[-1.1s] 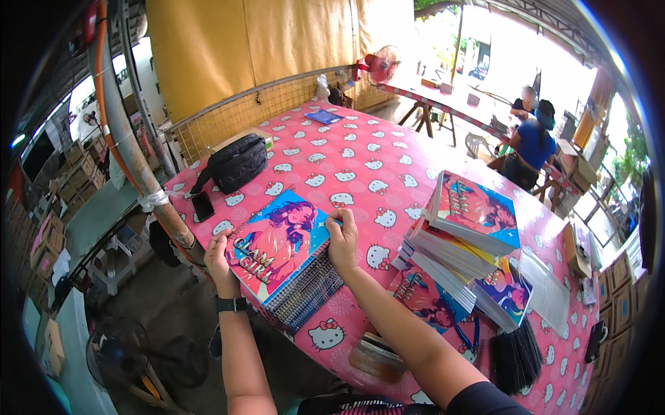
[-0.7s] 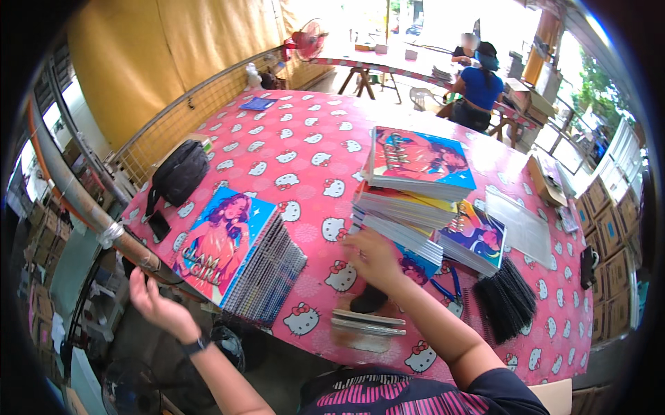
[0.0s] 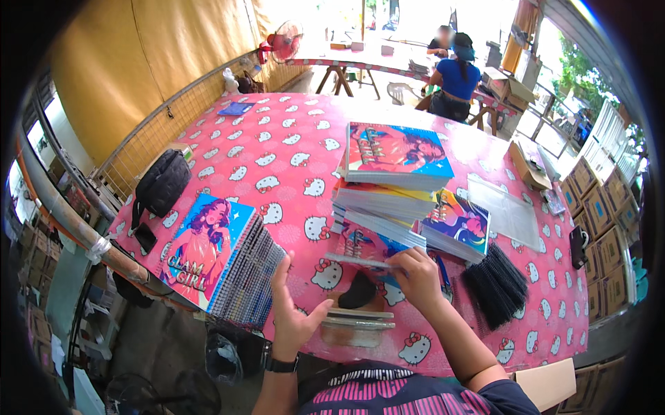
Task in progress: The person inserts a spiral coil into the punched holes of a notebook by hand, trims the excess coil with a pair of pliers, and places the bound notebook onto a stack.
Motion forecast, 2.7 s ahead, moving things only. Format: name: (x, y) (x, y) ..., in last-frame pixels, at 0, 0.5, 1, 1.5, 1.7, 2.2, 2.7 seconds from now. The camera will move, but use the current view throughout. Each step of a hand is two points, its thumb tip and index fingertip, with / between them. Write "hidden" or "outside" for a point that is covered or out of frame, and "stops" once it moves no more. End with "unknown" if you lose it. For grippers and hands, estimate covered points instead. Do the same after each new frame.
unbound Glam Girl notebook: (362, 254) (377, 308) (359, 317) (342, 306) stops
black spiral coil: hidden hidden hidden hidden (456, 302) (463, 301) (410, 315)
left hand: (325, 295)/(299, 264) (333, 312)/(324, 298) (322, 314)/(318, 301) (305, 290)/(301, 271) (306, 281)/(308, 274) (376, 323)/(358, 288) (396, 325)/(389, 302)
right hand: (394, 269)/(392, 263) (407, 326)/(408, 315) (397, 334)/(397, 318) (427, 309)/(430, 299) (450, 303)/(457, 297) (468, 300)/(466, 282) (412, 320)/(404, 308)

